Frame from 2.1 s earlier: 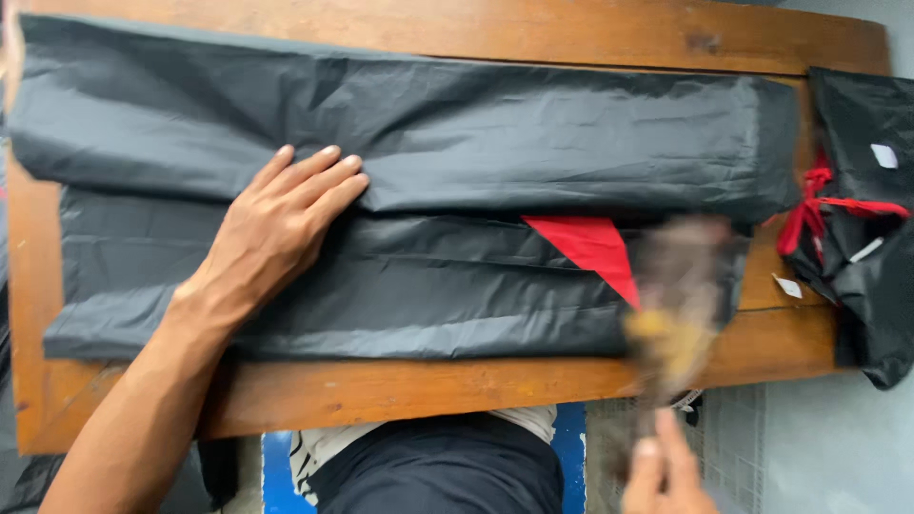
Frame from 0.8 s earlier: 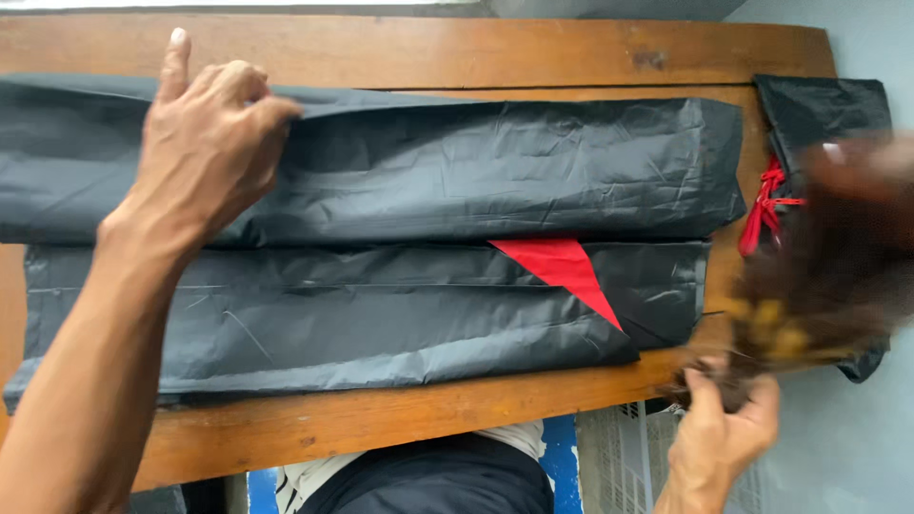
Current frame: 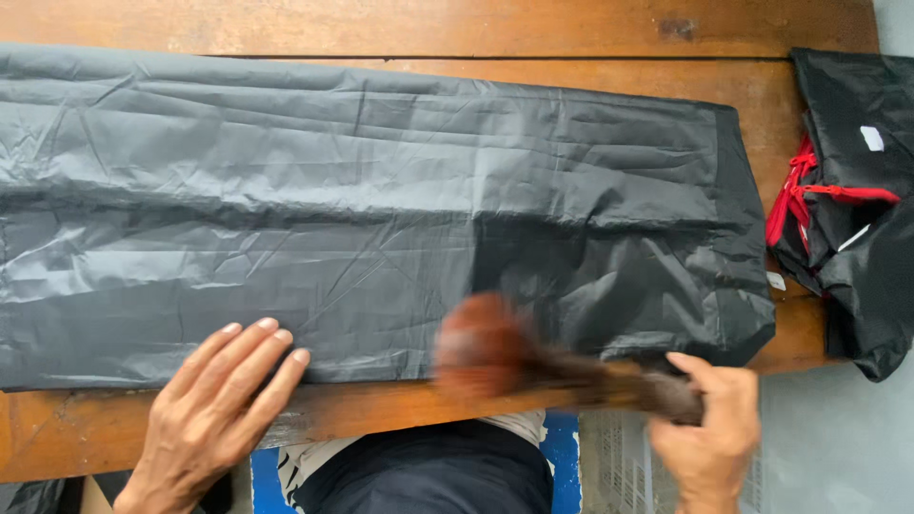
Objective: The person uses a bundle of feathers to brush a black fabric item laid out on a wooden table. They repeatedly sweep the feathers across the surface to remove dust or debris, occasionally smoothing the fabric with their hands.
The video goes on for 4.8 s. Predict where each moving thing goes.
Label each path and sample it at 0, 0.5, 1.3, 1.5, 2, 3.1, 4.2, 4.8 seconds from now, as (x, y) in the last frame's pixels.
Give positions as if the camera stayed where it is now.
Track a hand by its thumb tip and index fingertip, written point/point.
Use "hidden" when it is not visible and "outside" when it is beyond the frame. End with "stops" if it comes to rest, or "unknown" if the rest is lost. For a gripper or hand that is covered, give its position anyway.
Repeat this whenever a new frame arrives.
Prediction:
brown and yellow feather duster: (564, 374) (515, 378) (575, 427) (604, 320) (694, 117) (719, 70) (504, 196) (516, 189)
black rain pants with red patches: (371, 221) (353, 214) (338, 267) (344, 222) (348, 214) (314, 219) (315, 228) (320, 232)
left hand: (279, 381)/(305, 354) (249, 352)/(259, 369) (112, 468)/(167, 396) (37, 344)/(105, 307) outside (351, 58)/(348, 38) (513, 54)/(475, 51) (495, 47)/(477, 49)
right hand: (672, 407)/(679, 356) (654, 358)/(615, 310) (761, 390)/(687, 330) (828, 327)/(737, 256) outside/(871, 140) (678, 177)/(681, 193) (543, 295)/(546, 245) (570, 288)/(558, 239)

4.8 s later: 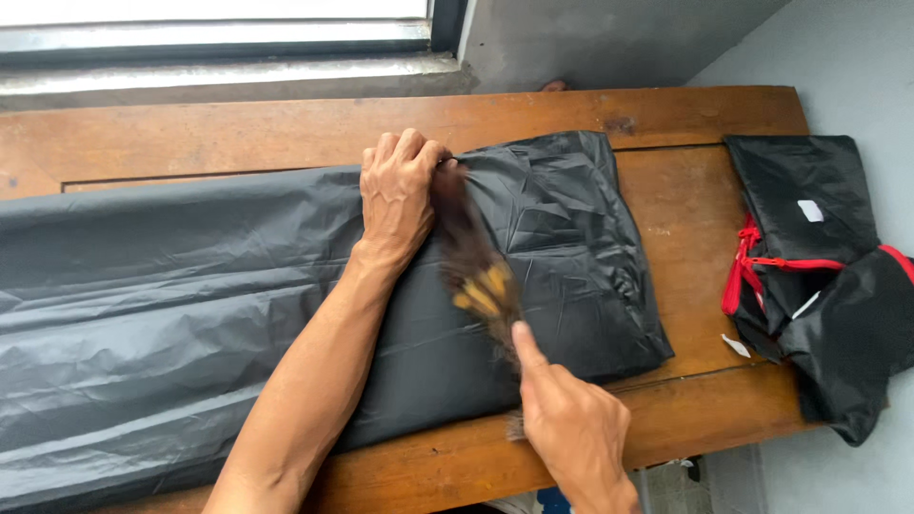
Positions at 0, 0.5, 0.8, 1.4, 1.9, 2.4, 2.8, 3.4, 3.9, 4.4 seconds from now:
brown and yellow feather duster: (481, 283) (549, 158) (411, 136) (474, 57) (510, 283) (551, 260) (438, 315) (607, 298) (615, 318) (548, 317)
black rain pants with red patches: (307, 314) (288, 323) (301, 316) (324, 308) (292, 304) (312, 290) stops
left hand: (455, 161)/(440, 162) (273, 236)/(258, 182) (221, 248)/(213, 189) (168, 268)/(159, 203) (77, 425)/(85, 445) (256, 474)/(258, 407) (447, 429)/(410, 334) (469, 405)/(435, 323) (457, 439)/(417, 336) (424, 450)/(347, 342)
right hand: (538, 374)/(522, 329) (563, 273)/(588, 279) (500, 204)/(513, 189) (509, 159)/(546, 171) (569, 378)/(594, 349) (557, 354)/(578, 332) (465, 431)/(457, 379) (609, 400)/(615, 360) (603, 434)/(610, 389) (553, 415)/(555, 365)

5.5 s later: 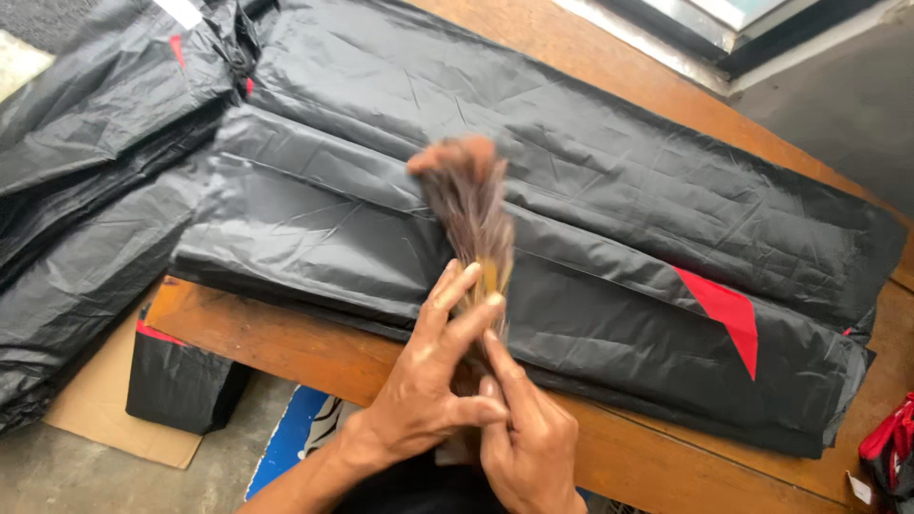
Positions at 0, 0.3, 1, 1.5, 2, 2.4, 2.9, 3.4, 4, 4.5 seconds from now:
brown and yellow feather duster: (483, 271) (468, 269) (369, 245) (249, 225) (389, 273) (389, 273) (520, 277) (388, 244) (394, 249) (711, 338)
black rain pants with red patches: (536, 228) (536, 228) (536, 228) (536, 228) (511, 212) (592, 224) (617, 231) stops
left hand: (500, 415)/(496, 303) (486, 327)/(479, 290) (339, 306)/(375, 286) (239, 262)/(243, 212) (300, 242)/(283, 216) (351, 239)/(305, 182) (369, 240)/(353, 198) (340, 224)/(347, 192) (367, 244)/(365, 190) (359, 235)/(351, 181)
right hand: (491, 385)/(490, 338) (530, 295)/(526, 258) (529, 268)/(545, 236) (526, 265)/(540, 234) (386, 341)/(447, 264) (454, 342)/(516, 285) (480, 367)/(528, 322) (382, 355)/(402, 289) (386, 350)/(397, 292) (648, 406)/(688, 376)

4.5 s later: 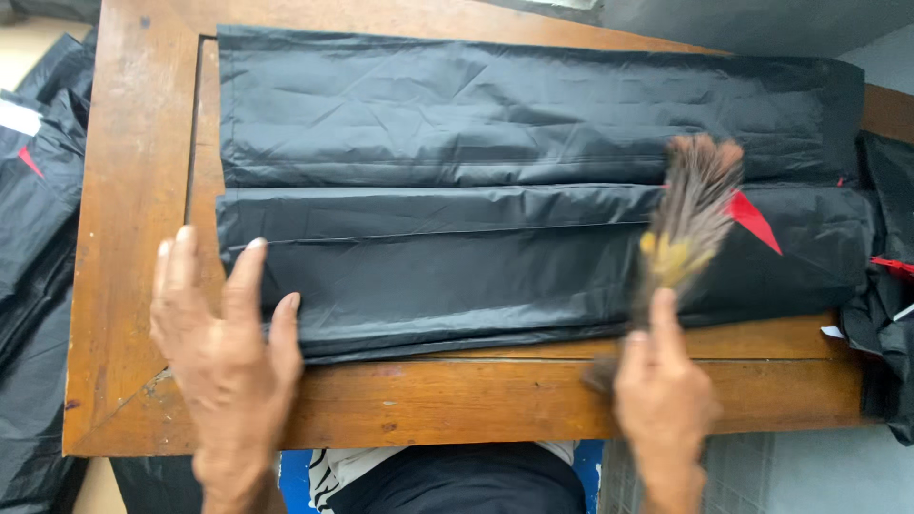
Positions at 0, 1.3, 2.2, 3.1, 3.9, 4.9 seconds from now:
brown and yellow feather duster: (671, 257) (845, 267) (776, 274) (812, 218) (747, 206) (691, 193)
left hand: (290, 293)/(253, 245) (518, 350)/(531, 301) (492, 291)/(493, 238) (692, 242)/(690, 159) (674, 233)/(667, 171) (657, 196)/(688, 122)
right hand: (639, 338)/(664, 295) (776, 347)/(796, 316) (756, 349)/(766, 315) (765, 310)/(780, 268) (770, 285)/(754, 248) (677, 278)/(681, 235)

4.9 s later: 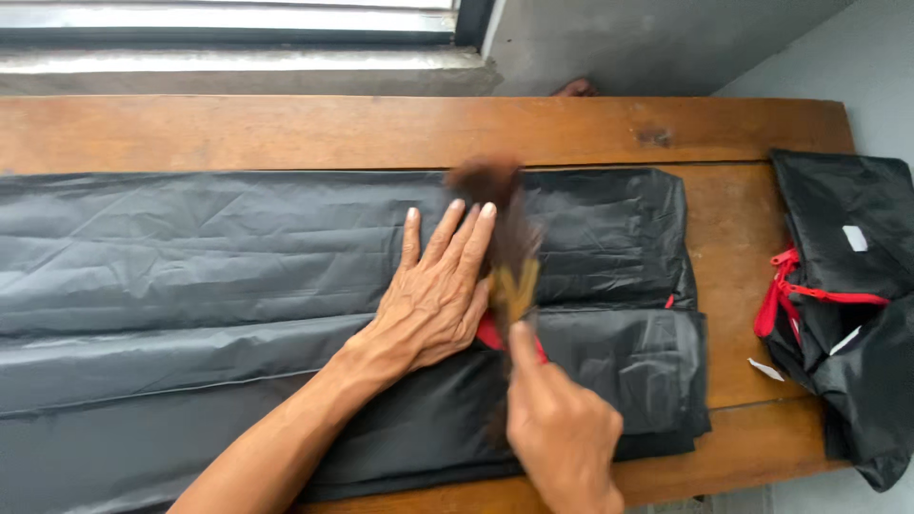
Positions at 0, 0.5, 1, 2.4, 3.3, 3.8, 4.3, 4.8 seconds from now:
brown and yellow feather duster: (508, 286) (385, 297) (410, 274) outside (218, 292) (600, 272) (632, 279) (615, 356)
left hand: (484, 286)/(489, 214) (374, 313)/(347, 239) (317, 309)/(332, 281) (390, 368)/(397, 332) (170, 206)/(135, 141) (274, 227)/(252, 166) (464, 311)/(449, 235) (459, 320)/(453, 270)
right hand: (524, 370)/(519, 324) (414, 389)/(404, 341) (441, 364)/(432, 313) (79, 213)/(28, 206) (271, 384)/(248, 328) (571, 369)/(589, 321) (622, 367)/(627, 330) (605, 447)/(622, 409)

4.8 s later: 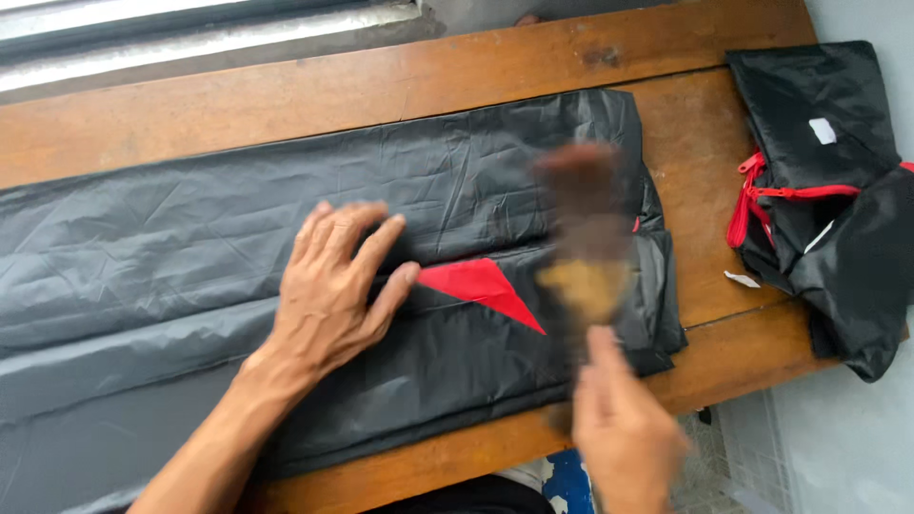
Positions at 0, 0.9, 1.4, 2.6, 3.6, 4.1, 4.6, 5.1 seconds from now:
brown and yellow feather duster: (586, 283) (805, 190) (357, 386) (473, 341) (460, 291) (447, 267) (419, 351) (421, 365)
black rain pants with red patches: (314, 293) (320, 327) (308, 342) (316, 295) stops
left hand: (411, 271)/(397, 222) (354, 466)/(359, 491) outside (447, 370)/(408, 277) (459, 424)/(478, 361) (467, 420)/(483, 358) (405, 394)/(377, 318) (390, 405)/(351, 322)
right hand: (587, 372)/(598, 333) (789, 302)/(821, 240) (454, 335)/(415, 342) (518, 424)/(513, 402) (525, 378)/(514, 339) (523, 346)/(504, 297) (478, 452)/(463, 405) (490, 451)/(475, 400)

